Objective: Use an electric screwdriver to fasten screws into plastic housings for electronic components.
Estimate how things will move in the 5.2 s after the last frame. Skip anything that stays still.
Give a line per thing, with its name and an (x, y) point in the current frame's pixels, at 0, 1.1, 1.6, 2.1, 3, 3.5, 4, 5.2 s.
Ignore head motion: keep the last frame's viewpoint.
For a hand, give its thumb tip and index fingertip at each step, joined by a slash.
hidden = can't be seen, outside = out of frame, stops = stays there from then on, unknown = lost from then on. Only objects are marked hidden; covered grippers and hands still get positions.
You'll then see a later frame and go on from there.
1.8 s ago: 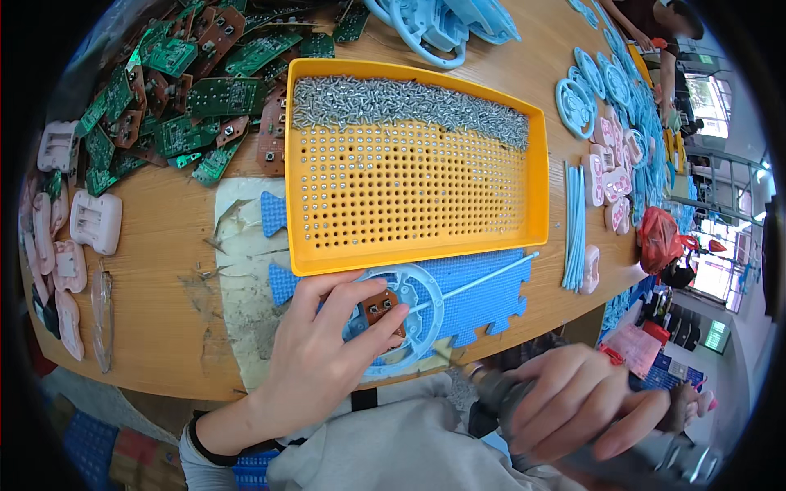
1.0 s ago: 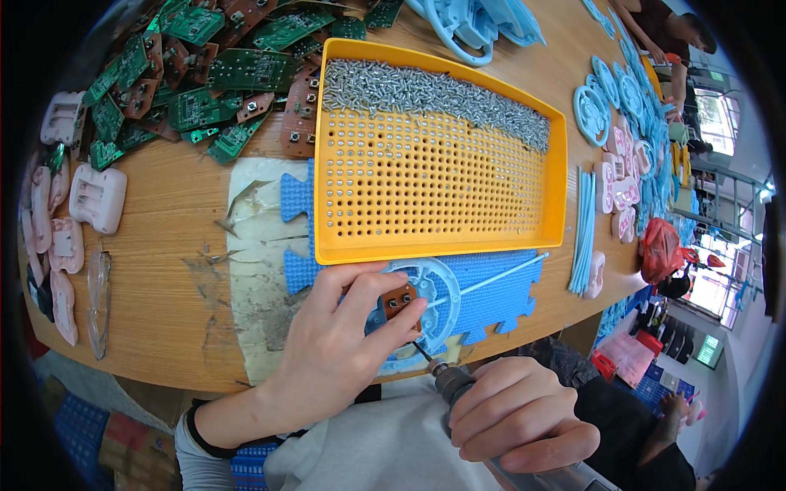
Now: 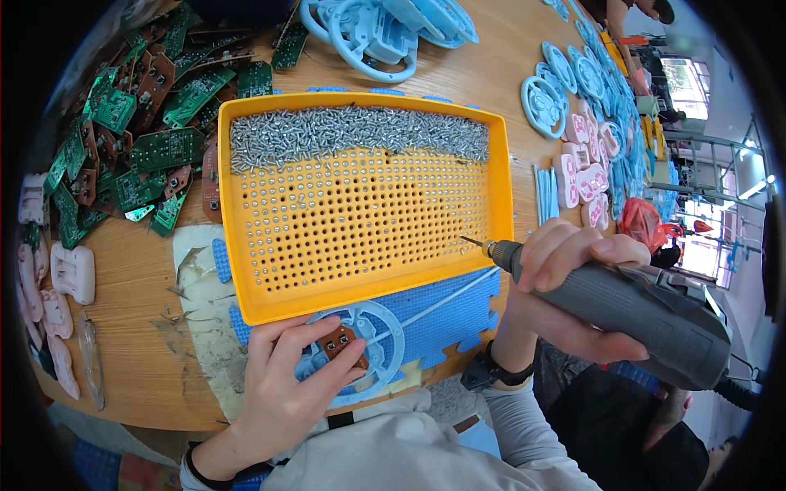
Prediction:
grey electric screwdriver: (614, 307) (492, 464) (417, 489) outside (586, 376) stops
blue wheel-shaped housing with circuit board and antenna: (356, 351) (356, 352) (351, 351) (349, 355) (345, 373) (328, 372) (328, 372) (315, 361)
blue steering-wheel cover: (544, 107) (544, 107) (544, 107) (544, 107) (525, 100) (522, 100) (586, 109) (333, 389)
left hand: (346, 375)/(355, 348) (355, 374)/(366, 349) (355, 373)/(355, 353) (359, 371)/(358, 351) (337, 375)/(342, 355) (284, 370)/(288, 350) (268, 396)/(262, 376) (290, 395)/(270, 341)
right hand: (629, 395)/(617, 248) outside/(529, 462) (389, 481)/(415, 458) outside/(397, 436) (501, 114)/(532, 92) (490, 132)/(481, 85) (559, 125)/(603, 95) (361, 401)/(322, 358)

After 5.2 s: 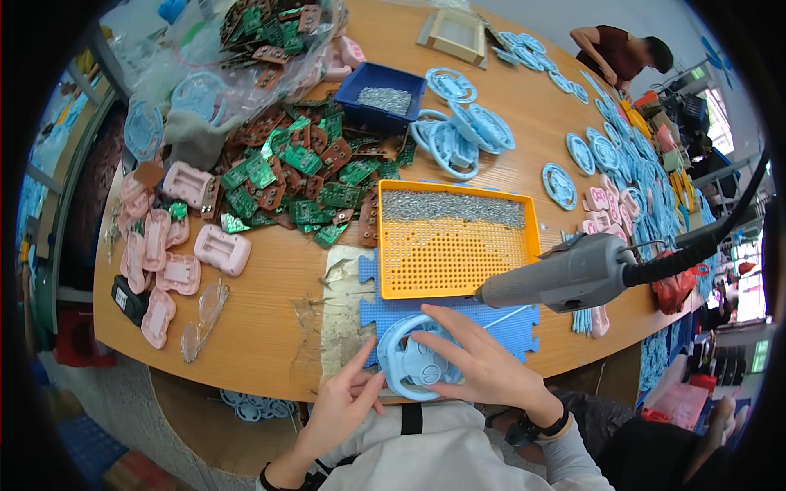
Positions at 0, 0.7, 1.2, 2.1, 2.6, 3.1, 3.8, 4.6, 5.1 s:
blue wheel-shaped housing with circuit board and antenna: (405, 354) (411, 361) (413, 363) (414, 362) (412, 363) (407, 368) (400, 389) (396, 377) (444, 368)
blue steering-wheel cover: (421, 358) (412, 357) (408, 357) (405, 356) (404, 355) (401, 355) (393, 379) (400, 359) (446, 363)
left hand: (380, 377)/(372, 338) (384, 377)/(383, 339) (384, 378)/(385, 340) (387, 376)/(388, 337) (405, 372)/(395, 337) (405, 377)/(396, 345) (386, 398)/(388, 363) (393, 354)/(399, 344) (452, 391)/(484, 376)
right hand: (434, 385)/(418, 336) (433, 383)/(409, 336) (435, 384)/(409, 339) (438, 384)/(408, 341) (417, 393)/(395, 332) (396, 392)/(378, 336) (432, 385)/(419, 364) (414, 394)/(418, 356) (521, 371)/(524, 314)

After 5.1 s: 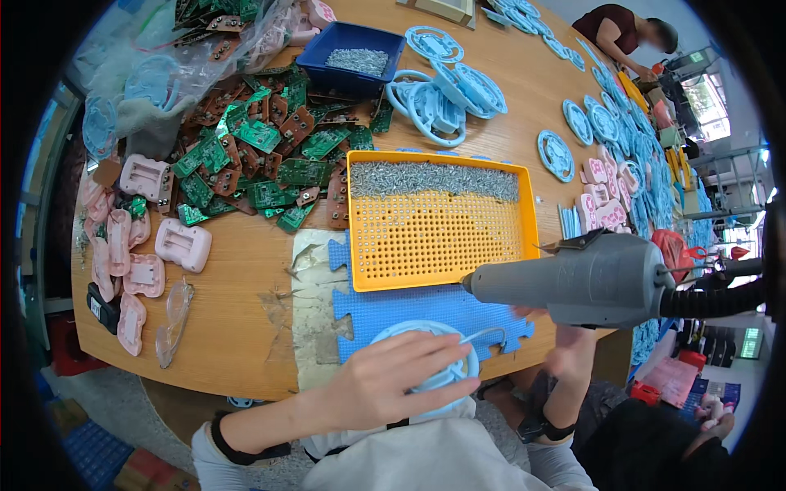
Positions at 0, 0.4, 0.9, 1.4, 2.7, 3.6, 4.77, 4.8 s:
grey electric screwdriver: (575, 282) (573, 290) (621, 278) (601, 246) (553, 343) (558, 346) (605, 314) (595, 323)
blue wheel-shaped housing with circuit board and antenna: (424, 366) (405, 363) (431, 327) (430, 338) (432, 345) (429, 345) (437, 342) (437, 342)
blue steering-wheel cover: (424, 371) (405, 368) (431, 332) (429, 343) (432, 349) (428, 349) (437, 346) (437, 346)
left hand: (434, 390)/(468, 377) (414, 410)/(447, 396) (440, 371)/(465, 344) (458, 369)/(481, 341) (458, 374)/(481, 345) (455, 374)/(480, 347) (461, 370)/(482, 344) (461, 369)/(482, 343)
right hand: (510, 369)/(514, 302) (492, 308)/(519, 223) (663, 327)/(617, 231) (633, 292)/(576, 202) (592, 386)/(550, 311) (565, 347)/(562, 329) (639, 331)/(619, 262) (632, 346)/(607, 271)

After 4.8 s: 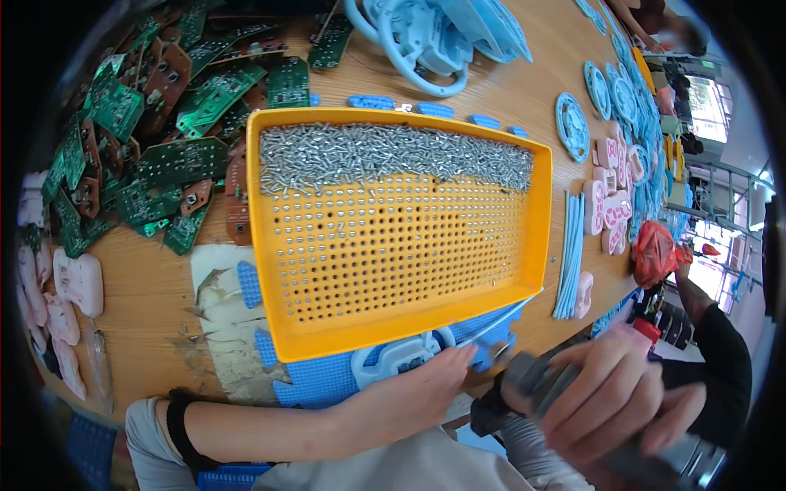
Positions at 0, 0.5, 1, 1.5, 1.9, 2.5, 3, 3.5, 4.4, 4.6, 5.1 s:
grey electric screwdriver: (608, 423) (506, 450) (484, 443) (487, 439) (632, 374) (633, 331) outside (426, 485) (643, 347) (642, 334) (637, 373)
left hand: (430, 394)/(457, 363) (441, 393)/(474, 360) (451, 387)/(468, 359) (428, 394)/(459, 361) (433, 391)/(460, 361) (430, 392)/(456, 361) (432, 401)/(459, 368) (449, 393)/(467, 362) (428, 404)/(455, 374) (427, 404)/(454, 372) (414, 402)/(453, 366)
right hand: outside/(659, 437) outside outside/(496, 483) outside/(472, 479) (657, 486)/(680, 374) (650, 435)/(642, 271) outside outside (658, 429)/(658, 302) (646, 421)/(648, 289) (661, 442)/(662, 344)

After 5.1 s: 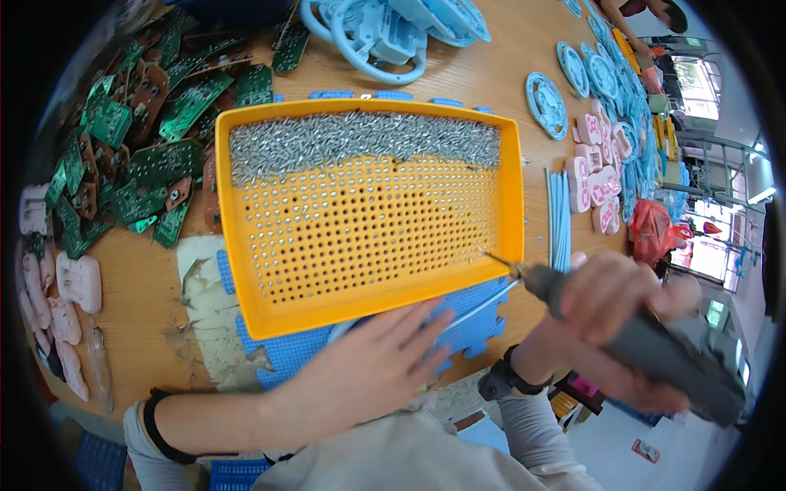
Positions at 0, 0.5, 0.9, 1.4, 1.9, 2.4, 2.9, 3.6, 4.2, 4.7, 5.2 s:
grey electric screwdriver: (632, 344) (459, 479) (437, 476) (482, 465) (633, 337) (626, 328) (551, 465) (542, 464) (543, 478) (525, 458) (495, 449)
blue wheel-shaped housing with circuit board and antenna: (375, 344) (392, 343) (392, 340) (390, 345) (387, 352) (384, 349) (386, 350) (387, 348) (378, 335) (389, 349) (390, 346)
left hand: (403, 391)/(440, 352) (383, 394)/(435, 345) (381, 390)/(432, 342) (382, 399)/(435, 344) (379, 411)/(438, 336) (378, 411)/(437, 336) (379, 404)/(436, 334) (389, 400)/(436, 340) (410, 399)/(417, 385) (396, 396)/(440, 329) (398, 391)/(437, 325)
right hand: (668, 423)/(657, 306) outside outside outside (641, 429)/(639, 289) (634, 411)/(610, 266) outside/(557, 476) (520, 484)/(533, 470) outside (508, 482)/(524, 467) (482, 480)/(491, 474)

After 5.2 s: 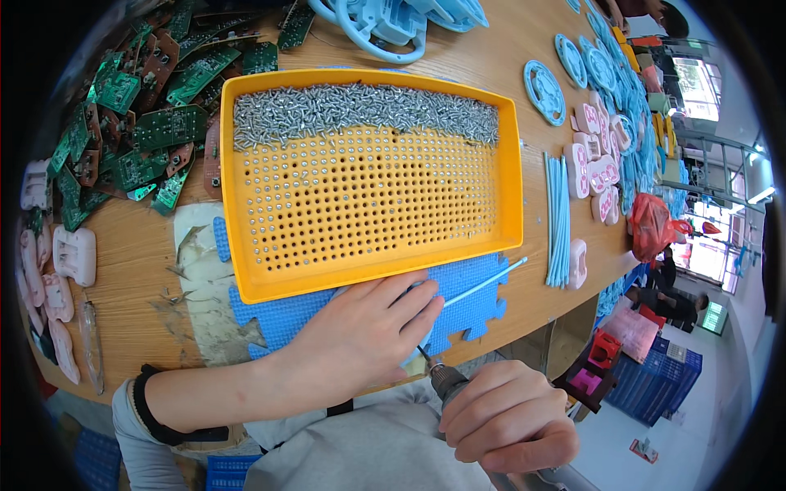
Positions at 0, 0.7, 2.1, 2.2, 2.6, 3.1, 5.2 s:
grey electric screwdriver: (497, 427) (635, 375) (583, 408) (579, 406) (560, 411) (589, 380) (526, 207)
left hand: (395, 374)/(435, 303) (397, 376)/(436, 307) (395, 369)/(435, 323) (395, 369)/(433, 325) (397, 367)/(429, 324) (389, 366)/(428, 321) (112, 240)/(101, 242)
right hand: (484, 462)/(493, 455) (643, 423)/(650, 376) (549, 419)/(562, 388) (551, 416)/(561, 384) (530, 406)/(525, 388) (566, 466)/(510, 388) (382, 365)/(385, 329)

